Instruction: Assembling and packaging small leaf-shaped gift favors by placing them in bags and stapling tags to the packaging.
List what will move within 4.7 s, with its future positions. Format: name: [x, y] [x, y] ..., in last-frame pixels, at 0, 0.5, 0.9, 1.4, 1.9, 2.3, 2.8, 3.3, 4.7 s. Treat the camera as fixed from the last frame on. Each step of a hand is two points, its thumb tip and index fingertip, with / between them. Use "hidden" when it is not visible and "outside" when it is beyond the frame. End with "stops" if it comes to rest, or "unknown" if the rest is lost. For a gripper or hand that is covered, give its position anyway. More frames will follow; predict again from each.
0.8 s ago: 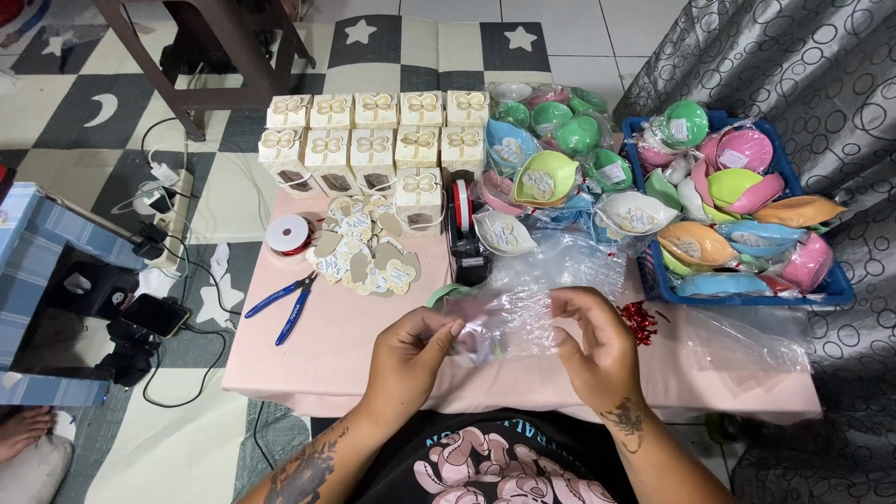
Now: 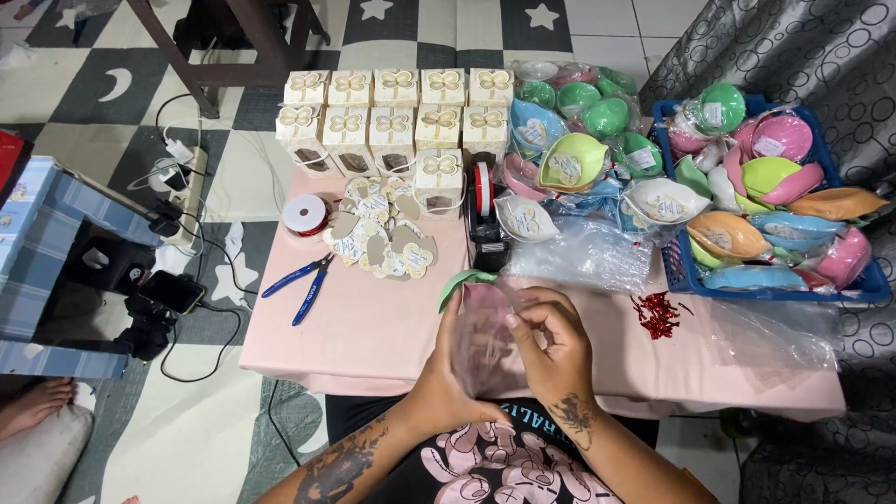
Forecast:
clear plastic bag: [489, 340] [485, 310] [428, 295] [420, 283] [422, 284] [427, 283] [441, 290] [482, 307] [494, 317]
pink leaf-shaped dish: [487, 308] [487, 308] [486, 308] [505, 279] [534, 285] [532, 284] [523, 289] [493, 300] [504, 300]
left hand: [510, 419]/[455, 292] [467, 327]/[483, 308] [421, 298]/[442, 287] [421, 292]/[442, 282] [432, 290]/[465, 281] [434, 291]/[468, 280] [461, 297]/[477, 286] [486, 302]/[491, 292] [484, 314]/[491, 292]
right hand: [512, 320]/[515, 325] [504, 333]/[493, 291] [498, 301]/[495, 278] [531, 277]/[542, 266] [558, 277]/[557, 267] [566, 279]/[565, 283] [557, 284]/[557, 292] [532, 298]/[516, 316] [547, 296]/[552, 280]

